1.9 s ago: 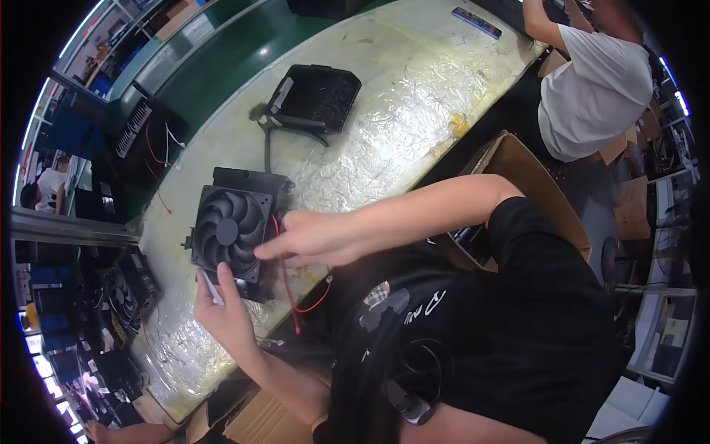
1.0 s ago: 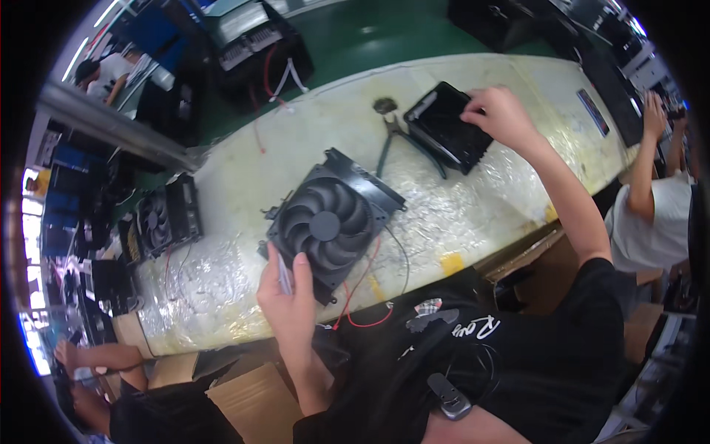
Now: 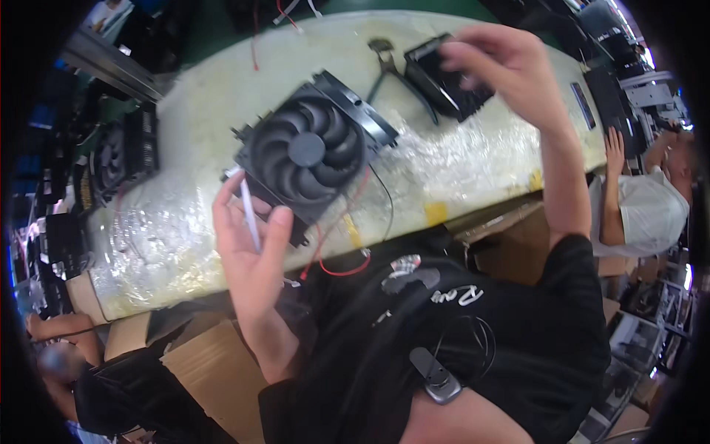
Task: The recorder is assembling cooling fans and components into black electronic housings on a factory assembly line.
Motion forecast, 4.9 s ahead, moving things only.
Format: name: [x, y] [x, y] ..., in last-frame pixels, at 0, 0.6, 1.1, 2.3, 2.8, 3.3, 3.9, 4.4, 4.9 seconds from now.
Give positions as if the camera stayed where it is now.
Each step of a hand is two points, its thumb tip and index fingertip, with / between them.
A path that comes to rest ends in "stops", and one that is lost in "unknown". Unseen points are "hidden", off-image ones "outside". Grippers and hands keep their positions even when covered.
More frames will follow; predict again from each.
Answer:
black cooling fan and heatsink module: [309, 153] [304, 146] [313, 159] [310, 169] [306, 168] [306, 160] [306, 159] [308, 158] [313, 145]
thin black zip tie: [401, 102] [272, 199] [243, 140] hidden hidden hidden [270, 200] stops
left hand: [286, 208]/[243, 172] [273, 205]/[280, 202] [255, 215]/[250, 192] [260, 224]/[260, 200] [292, 234]/[274, 202] [263, 225]/[276, 210] [280, 212]/[269, 199] [278, 205]/[263, 197] [281, 211]/[273, 201]
right hand: [452, 55]/[445, 54] [282, 196]/[277, 191] [239, 119]/[235, 117] [245, 151]/[242, 149] [278, 191]/[274, 181] [291, 185]/[268, 182] [290, 185]/[272, 183] [288, 187]/[278, 180] [290, 214]/[287, 200]

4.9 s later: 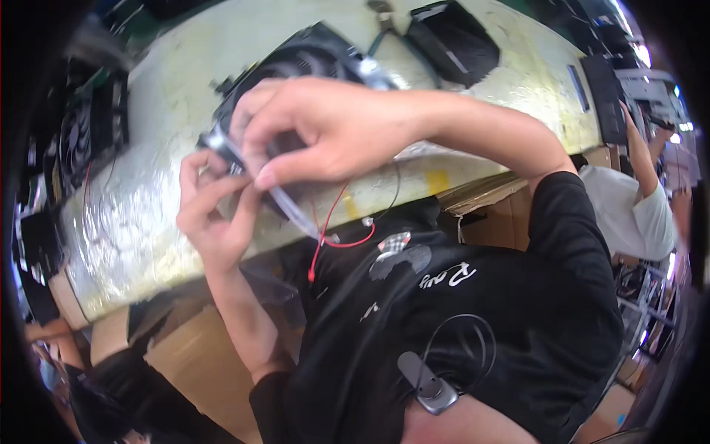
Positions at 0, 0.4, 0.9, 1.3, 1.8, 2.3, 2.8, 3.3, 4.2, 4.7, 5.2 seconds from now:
black cooling fan and heatsink module: [297, 105] [297, 111] [296, 112] [296, 111] [286, 120] [303, 112] [303, 112] [289, 109] [499, 105] [475, 142] [402, 148]
green-handled cutting pliers: [394, 38] [394, 38] [381, 42] [421, 82] [295, 167] [460, 39] [409, 79] [378, 92] stops
black plastic housing shell: hidden outside outside outside outside outside outside outside outside [277, 100] [285, 117]
thin black zip tie: [244, 173] [241, 176] [236, 178] [223, 185] [231, 189] hidden hidden hidden hidden hidden hidden
left hand: [260, 183]/[251, 172] [261, 185]/[254, 173] [259, 188]/[251, 179] [237, 186]/[230, 180] [246, 185]/[240, 180] [182, 283]/[188, 280] [247, 261]/[242, 266] unknown
right hand: [271, 185]/[267, 170] [374, 54]/[377, 33] [385, 82]/[393, 42] [434, 105]/[390, 62] [348, 158]/[320, 144] [422, 72]/[421, 36] [422, 87]/[430, 52] [295, 166]/[248, 128] [579, 154]/[559, 111] [579, 143]/[535, 124] [490, 112]/[432, 115]

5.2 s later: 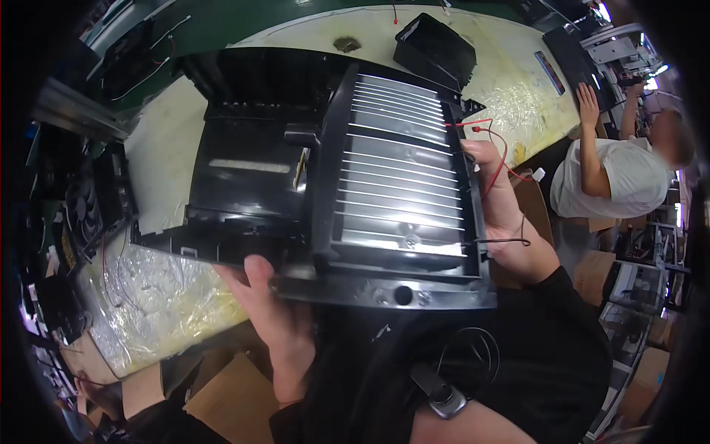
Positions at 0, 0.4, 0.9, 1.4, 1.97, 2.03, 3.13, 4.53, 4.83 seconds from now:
black cooling fan and heatsink module: [394, 183] [381, 182] [382, 174] [363, 177] [355, 177] [388, 163] [558, 97] stops
black cooling fan and heatsink module: [131, 61] [131, 61] [131, 61] [131, 61] [131, 61] [131, 61] [131, 61] [313, 50] [366, 134]
black plastic housing shell: [283, 172] [284, 172] [285, 178] [291, 166] [322, 178] [350, 168] [528, 82] stops
left hand: [249, 257]/[227, 226] [258, 275]/[246, 234] [243, 279]/[256, 231] [211, 259]/[235, 226] [277, 263]/[282, 201] [275, 272]/[277, 194] outside/[220, 3] [276, 247]/[100, 148] [351, 306]/[250, 214]
right hand: [466, 137]/[414, 152] [446, 147]/[394, 150] [447, 144]/[397, 145] [458, 202]/[422, 177] [424, 99]/[383, 107] [473, 110]/[421, 84] [618, 135]/[613, 121] [278, 93]/[130, 10] [415, 239]/[279, 90]

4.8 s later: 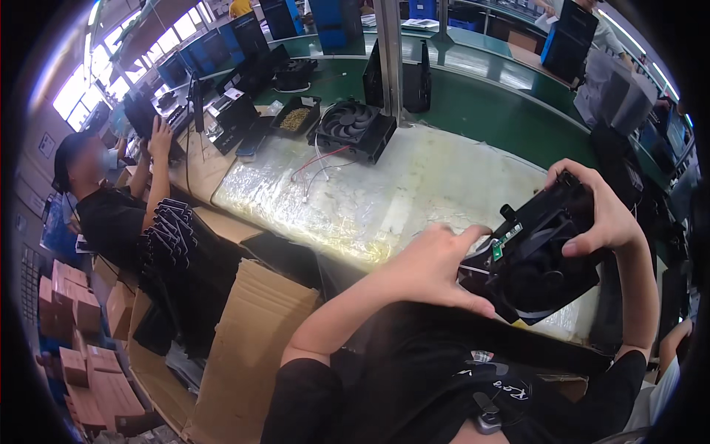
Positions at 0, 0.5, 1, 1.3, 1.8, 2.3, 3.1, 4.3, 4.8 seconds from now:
black cooling fan and heatsink module: [538, 253] [476, 247] [442, 234] [436, 234] [465, 244] [475, 246] [476, 258] stops
thin black zip tie: hidden hidden hidden hidden hidden hidden [493, 199] hidden [449, 228]
left hand: [487, 313]/[484, 227] [442, 240]/[445, 227] [442, 222]/[440, 205] [439, 222]/[438, 205] [452, 227]/[435, 193] [464, 242]/[466, 231] [448, 231]/[447, 216] [439, 256]/[445, 245] [443, 250]/[443, 233]
right hand: [570, 252]/[552, 189] [514, 219]/[511, 204] [588, 222]/[586, 213] [595, 232]/[597, 226] [609, 223]/[613, 227] [488, 253]/[489, 236] [494, 202]/[487, 201] [466, 222]/[463, 215] [464, 232]/[462, 224]

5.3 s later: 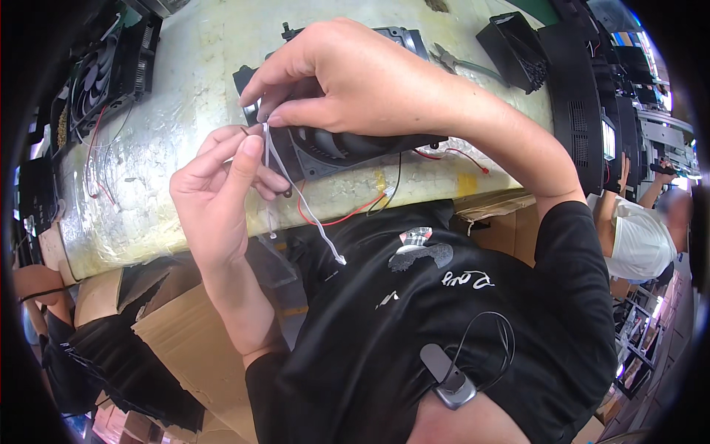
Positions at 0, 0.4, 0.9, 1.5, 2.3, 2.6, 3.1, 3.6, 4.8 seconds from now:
black cooling fan and heatsink module: [336, 111] [335, 109] [336, 107] [342, 111] [331, 116] [338, 100] [333, 104] [309, 96] [353, 97]
green-handled cutting pliers: [461, 64] [461, 64] [461, 64] [461, 64] [461, 64] [452, 74] [363, 115] [291, 134] [463, 92]
thin black zip tie: [246, 130] [257, 130] [258, 130] [264, 127] [257, 137] [230, 134] [225, 135] [233, 126] hidden
left hand: [255, 144]/[260, 127] [264, 147]/[251, 125] [264, 149]/[251, 126] [267, 143]/[257, 111] [270, 150]/[268, 136] [246, 137]/[243, 136] [246, 137]/[243, 136] [251, 131]/[246, 130] [136, 190]/[145, 188]
right hand: [280, 114]/[257, 93] [278, 115]/[262, 97] [278, 115]/[259, 97] [285, 127]/[283, 111] [355, 84]/[357, 50] [440, 99]/[464, 58] [410, 116]/[376, 67] [371, 145]/[361, 131] [330, 157]/[296, 102]

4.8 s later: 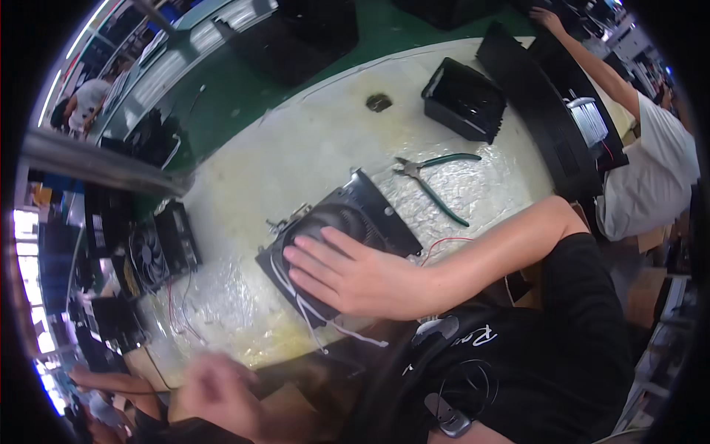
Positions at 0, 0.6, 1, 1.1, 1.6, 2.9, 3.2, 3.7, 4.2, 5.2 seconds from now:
black cooling fan and heatsink module: [336, 244] [353, 220] [434, 173] [491, 179] [489, 209] [391, 239] [384, 234] [379, 232] [355, 228] [325, 17]
black plastic housing shell: [294, 39] [297, 31] [247, 109] [268, 159] [321, 238] [304, 233] [304, 236] [309, 241] [344, 233] [331, 35]
left hand: [221, 344]/[226, 341] [241, 21]/[260, 21] [192, 139]/[197, 130] [221, 206]/[219, 192] [226, 263]/[246, 242] [245, 314]/[259, 278] [247, 312]/[257, 279] [234, 291]/[255, 256] [290, 340]/[272, 295] [280, 17]/[279, 16]
right hand: [337, 292]/[299, 266] [372, 258]/[342, 235] [483, 219]/[472, 161] [540, 208]/[509, 170] [550, 217]/[500, 193] [442, 234]/[395, 228] [436, 239]/[398, 222] [423, 248]/[403, 229] [534, 191]/[517, 167] [377, 4]/[372, 2]

